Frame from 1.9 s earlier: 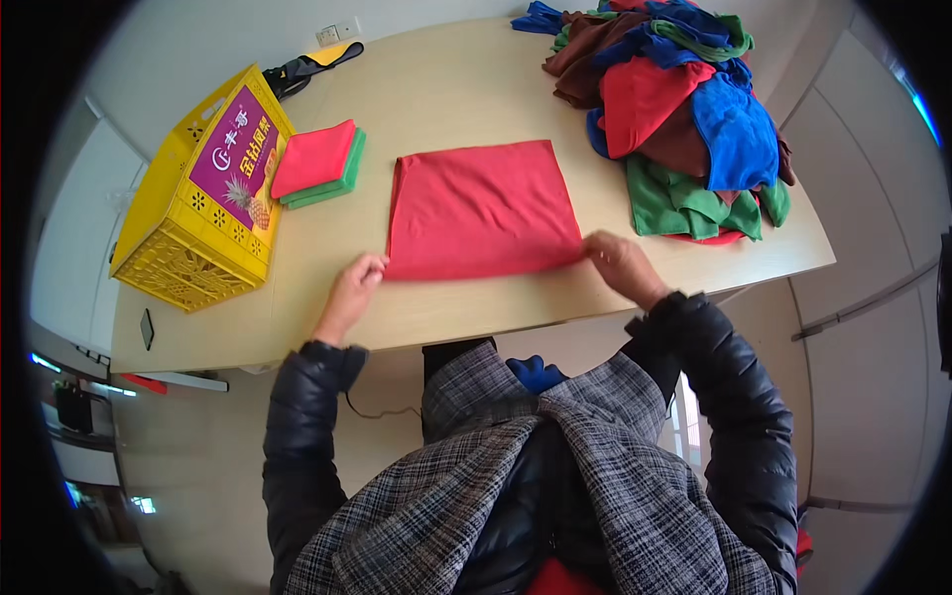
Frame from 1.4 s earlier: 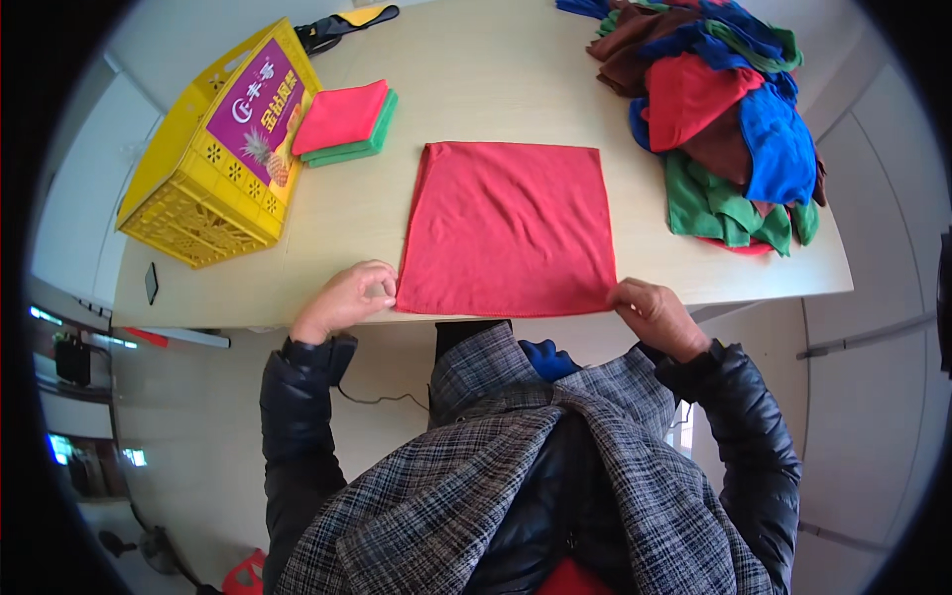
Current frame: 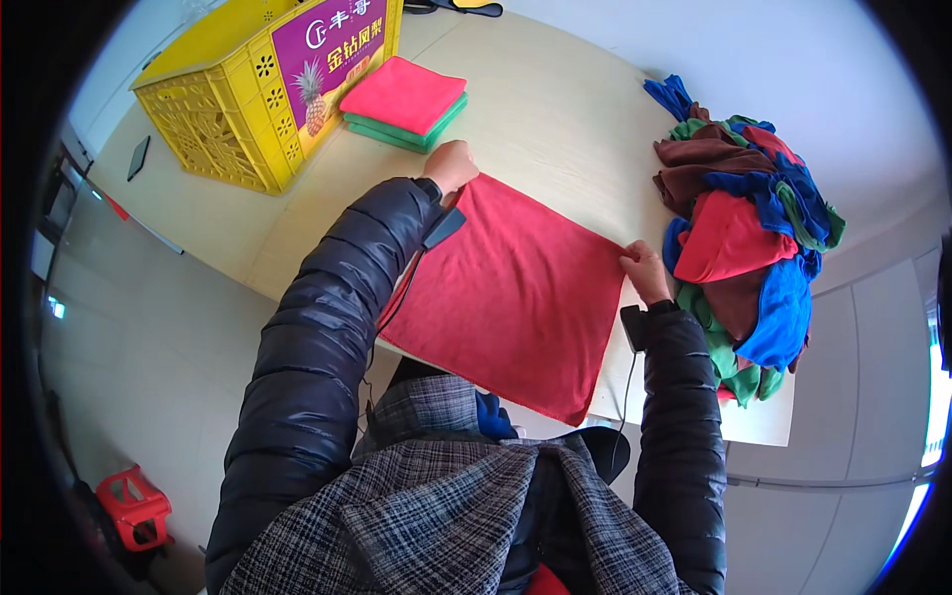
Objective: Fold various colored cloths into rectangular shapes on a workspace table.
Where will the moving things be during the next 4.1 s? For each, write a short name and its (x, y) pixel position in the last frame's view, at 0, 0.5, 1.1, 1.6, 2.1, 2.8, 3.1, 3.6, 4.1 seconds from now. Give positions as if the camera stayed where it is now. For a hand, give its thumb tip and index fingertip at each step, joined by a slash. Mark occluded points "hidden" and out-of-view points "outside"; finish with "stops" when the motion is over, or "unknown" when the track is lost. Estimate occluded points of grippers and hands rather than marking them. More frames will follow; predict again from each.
red cloth: (510, 293) (514, 297) (512, 289) (521, 286) (529, 289) (528, 299) stops
left hand: (472, 169)/(466, 174) (476, 168)/(472, 166) (481, 153)/(480, 162) (481, 154)/(483, 156) (494, 270)/(498, 240) (444, 325)/(449, 274) (497, 318)/(510, 275) (517, 330)/(532, 283) (434, 342)/(442, 295)
right hand: (621, 258)/(622, 254) (622, 260)/(624, 255) (625, 260)/(625, 256) (630, 252)/(630, 252) (593, 296)/(610, 269) (550, 373)/(572, 336) (528, 377)/(542, 341) (567, 285)/(582, 251) (564, 285)/(588, 249)

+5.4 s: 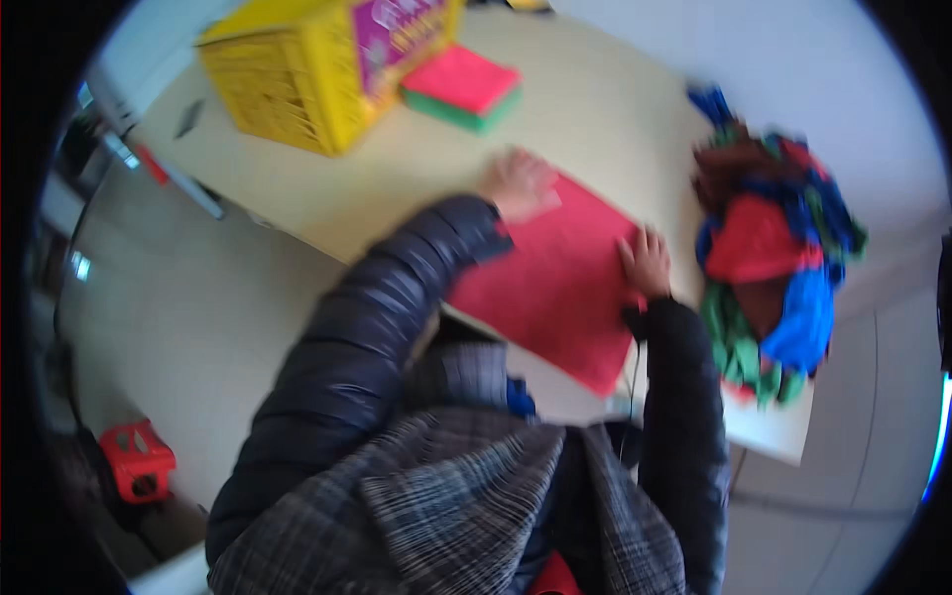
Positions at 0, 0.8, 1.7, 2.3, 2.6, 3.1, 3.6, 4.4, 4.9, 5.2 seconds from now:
red cloth: (553, 277) (546, 264) (552, 276) (561, 270) (564, 268) (560, 269) (562, 273) (570, 267) (572, 257) (574, 260)
left hand: (554, 200)/(550, 172) (520, 179)/(501, 151) (538, 155)/(541, 150) (536, 156)/(534, 151) (539, 152)/(535, 149) (533, 149)/(529, 149) (538, 152)/(537, 150) (539, 174)/(544, 156) (519, 288)/(531, 248) (549, 289)/(559, 248)
right hand: (617, 244)/(641, 225) (627, 242)/(653, 223) (654, 251)/(669, 230) (664, 242)/(666, 238) (665, 244)/(667, 241) (663, 248)/(666, 245) (667, 247)/(668, 247) (657, 246)/(671, 234) (586, 308)/(619, 283) (605, 312)/(638, 290)

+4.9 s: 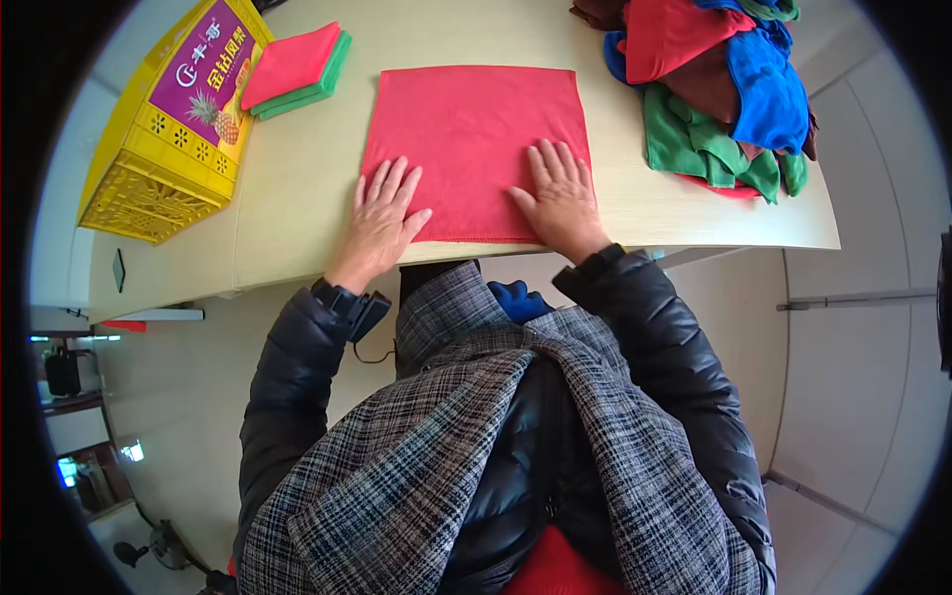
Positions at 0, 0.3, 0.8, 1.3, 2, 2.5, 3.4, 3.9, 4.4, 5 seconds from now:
red cloth: (476, 150) (479, 152) (483, 150) (471, 178) (470, 158) (471, 160) (470, 171) (472, 177) stops
left hand: (427, 212)/(417, 169) (455, 196)/(444, 150) (414, 195)/(404, 150) (373, 283)/(381, 251) (364, 137)/(365, 147) (370, 133)/(365, 142) (360, 170)/(351, 174) (363, 177)/(349, 160) (364, 173)/(354, 154) (367, 173)/(352, 152)
right hand: (509, 192)/(531, 147) (531, 184)/(557, 143) (576, 198)/(598, 156) (576, 264)/(557, 220) (560, 116)/(560, 121) (567, 139)/(572, 152) (580, 175)/(590, 180) (578, 176)/(592, 164) (577, 165)/(588, 150) (569, 175)/(579, 148)

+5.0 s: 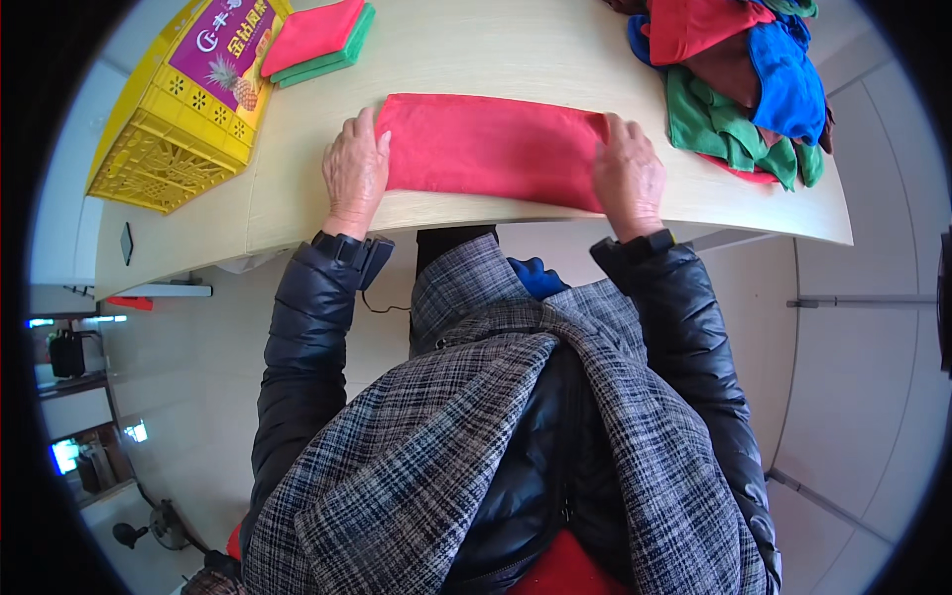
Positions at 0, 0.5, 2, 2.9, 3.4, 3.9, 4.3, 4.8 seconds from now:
red cloth: (494, 149) (495, 148) (490, 149) (496, 148) (496, 148) (470, 150) (468, 149) (523, 147)
left hand: (389, 135)/(374, 114) (458, 164)/(457, 125) (458, 183)/(454, 182) (427, 144)/(416, 109) (397, 135)/(385, 129) (361, 134)/(368, 125) (399, 91)/(410, 84) (546, 121)/(537, 112)
right hand: (593, 143)/(602, 118) (488, 223)/(502, 166) (534, 166)/(547, 130) (550, 142)/(580, 109) (505, 158)/(540, 112) (448, 208)/(478, 139) (443, 226)/(463, 162) (479, 261)/(476, 217)

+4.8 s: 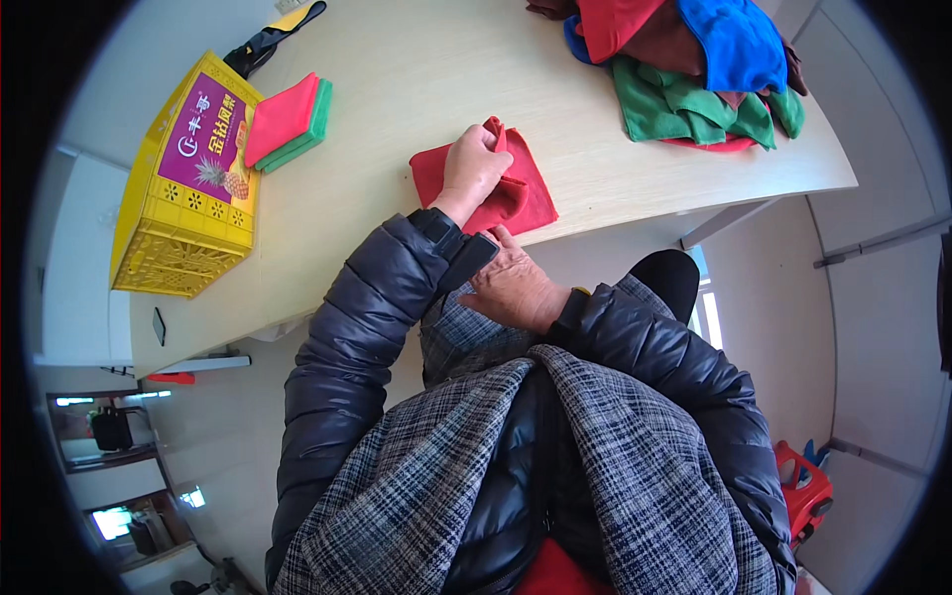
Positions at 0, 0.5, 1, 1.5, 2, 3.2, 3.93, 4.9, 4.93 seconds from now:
left hand: (504, 153)/(496, 145) (490, 159)/(487, 160) (461, 225)/(454, 185) (473, 236)/(458, 187) (429, 156)/(428, 152) (500, 228)/(474, 180) (499, 265)/(488, 215) (485, 225)/(477, 204) (485, 225)/(477, 203)
right hand: (466, 301)/(456, 260) (469, 295)/(460, 247) (473, 304)/(462, 257) (477, 194)/(484, 152) (473, 199)/(486, 154) (485, 193)/(488, 153) (503, 193)/(504, 152) (522, 203)/(506, 175) (524, 200)/(507, 171)

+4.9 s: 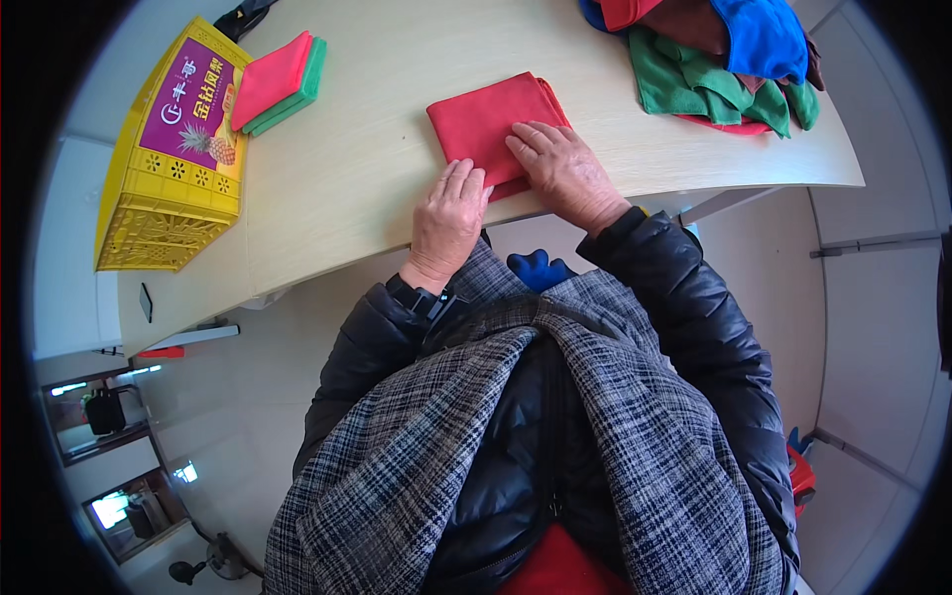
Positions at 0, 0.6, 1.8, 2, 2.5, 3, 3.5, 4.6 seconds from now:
red cloth: (500, 137) (505, 139) (518, 148) (516, 147) (519, 148) (519, 147) (517, 146) (500, 164)
left hand: (487, 190)/(479, 167) (476, 192)/(478, 161) (478, 202)/(483, 166) (472, 205)/(480, 172) (454, 182)/(460, 150) (511, 177)/(499, 131) (512, 145)/(494, 104) (520, 152)/(506, 110)
right hand: (529, 165)/(512, 135) (573, 172)/(555, 139) (497, 155)/(512, 114) unknown

